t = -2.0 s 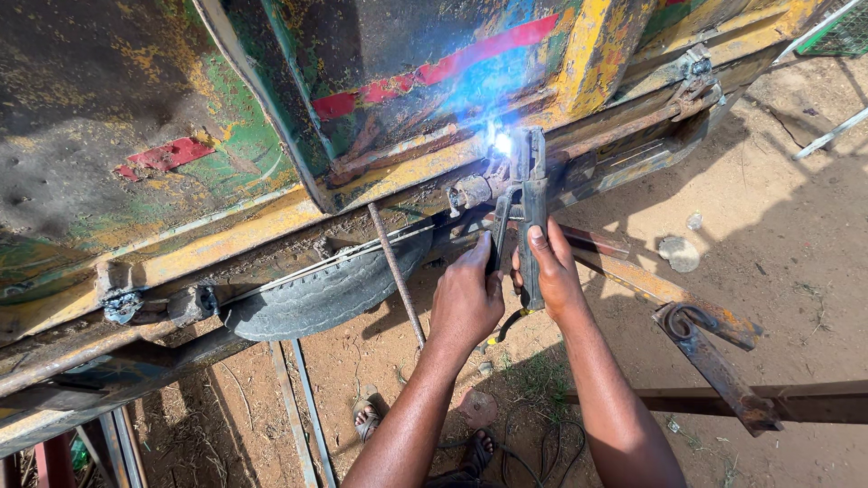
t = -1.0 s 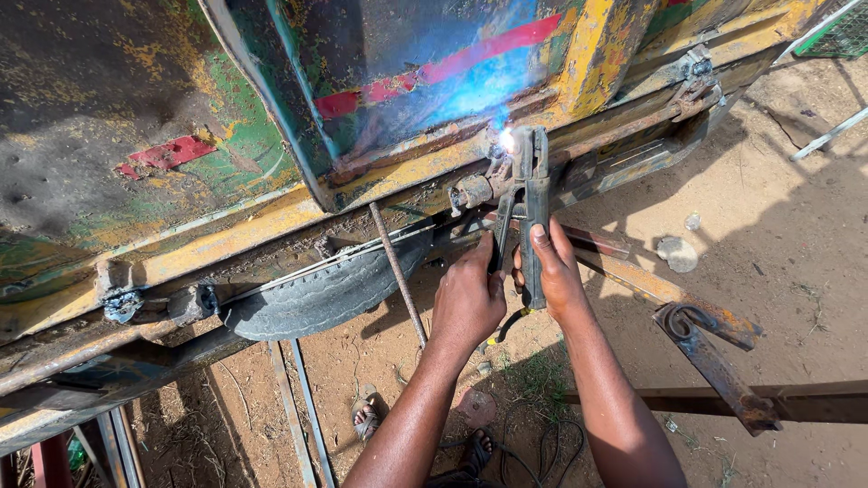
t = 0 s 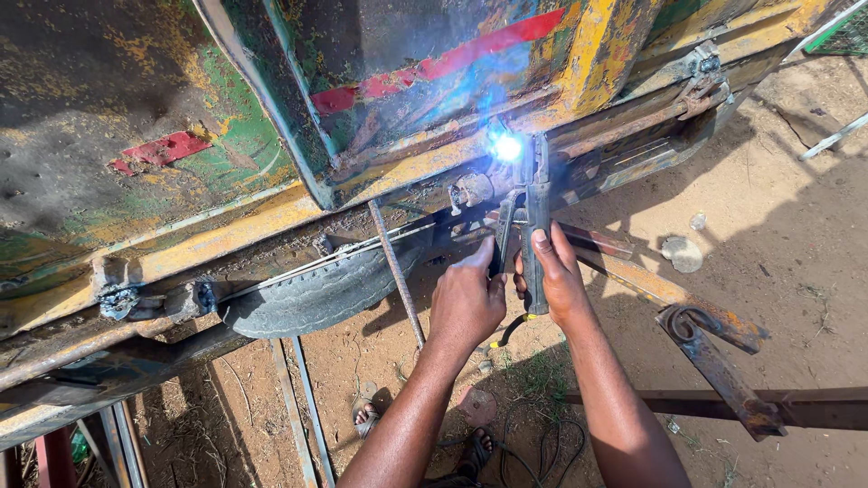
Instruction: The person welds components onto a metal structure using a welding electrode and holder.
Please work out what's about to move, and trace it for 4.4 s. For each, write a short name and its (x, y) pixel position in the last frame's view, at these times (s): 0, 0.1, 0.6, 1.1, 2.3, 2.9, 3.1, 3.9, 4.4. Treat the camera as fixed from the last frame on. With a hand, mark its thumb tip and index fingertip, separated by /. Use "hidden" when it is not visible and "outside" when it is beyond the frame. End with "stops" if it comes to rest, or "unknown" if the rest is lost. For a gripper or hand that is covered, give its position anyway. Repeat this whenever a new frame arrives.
welding electrode holder: (534, 209) (534, 209) (533, 205) (561, 207) (525, 328) (524, 369) (536, 396) (545, 402) (546, 397)
long welding electrode: hidden hidden hidden hidden hidden hidden hidden (344, 249) (327, 272)
left hand: (499, 281)/(488, 235) (499, 282)/(488, 236) (500, 277)/(489, 230) (514, 285)/(510, 234) (287, 467)/(289, 453) (299, 295)/(282, 271) (309, 290)/(291, 270) (352, 248)/(348, 245) (348, 266)/(354, 257)
right hand: (538, 232)/(525, 228) (538, 231)/(524, 227) (537, 227)/(523, 222) (564, 235)/(548, 221) (517, 354)/(541, 356) (509, 386)/(522, 382) (521, 413)/(533, 403) (526, 419)/(541, 418) (527, 411)/(540, 409)

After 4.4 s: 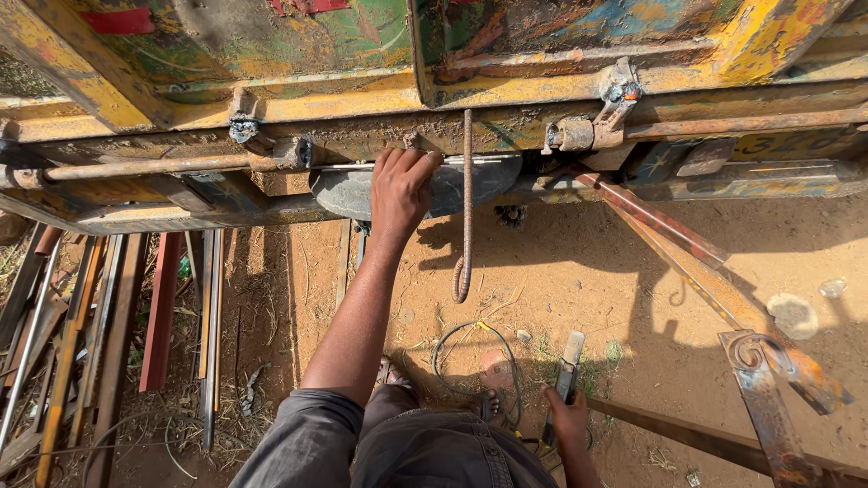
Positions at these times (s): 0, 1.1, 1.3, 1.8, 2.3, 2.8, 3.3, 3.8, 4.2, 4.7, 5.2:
welding electrode holder: (567, 377) (561, 373) (552, 360) (469, 351) (443, 349) (493, 365) (565, 396) (644, 435) (598, 386) (589, 354) (623, 375)
long welding electrode: (407, 164) (379, 236) (364, 267) (343, 326) (325, 312) (380, 321) (498, 320) (682, 265) (639, 219) (621, 209) (654, 211)
left hand: (426, 166)/(435, 159) (387, 237)/(396, 238) (375, 269)/(382, 266) (383, 315)/(382, 315) (374, 308)/(373, 311) (429, 321)/(429, 325) (488, 374)/(498, 367) (549, 445)/(565, 410) (523, 405)/(534, 373) (518, 382)/(523, 356) (530, 403)/(539, 362)
right hand: (542, 381)/(556, 386) (537, 388)/(552, 372) (533, 382)/(541, 363) (467, 371)/(455, 362) (436, 377)/(432, 364) (476, 401)/(491, 387) (551, 414)/(561, 412) (566, 432)/(627, 416) (531, 388)/(585, 373) (523, 360)/(575, 351) (549, 370)/(594, 360)

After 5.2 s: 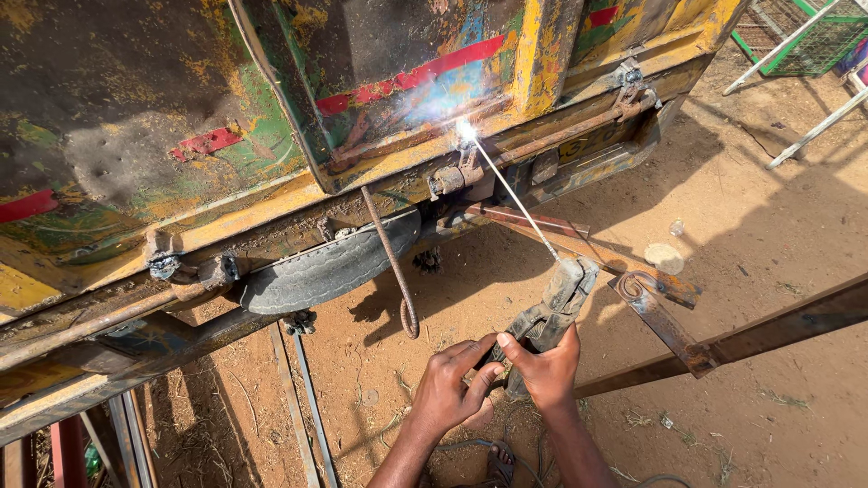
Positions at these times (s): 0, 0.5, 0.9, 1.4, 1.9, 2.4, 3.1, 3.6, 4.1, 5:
welding electrode holder: (549, 314) (537, 315) (535, 318) (537, 316) (461, 311) (500, 324) (503, 318) stops
long welding electrode: (515, 198) (504, 202) (505, 207) (503, 204) (453, 201) (479, 204) stops
left hand: (499, 367)/(493, 336) (495, 366)/(486, 339) (491, 371)/(483, 343) (493, 370)/(486, 342) (472, 367)/(465, 355) (475, 363)/(468, 328) (477, 357)/(474, 334) (477, 356)/(477, 339) (478, 357)/(475, 333) (479, 355)/(478, 341)
right hand: (501, 337)/(528, 315) (491, 341)/(519, 318) (490, 342)/(518, 320) (493, 343)/(521, 318) (453, 354)/(485, 321) (461, 350)/(495, 322) (465, 344)/(496, 320) stops

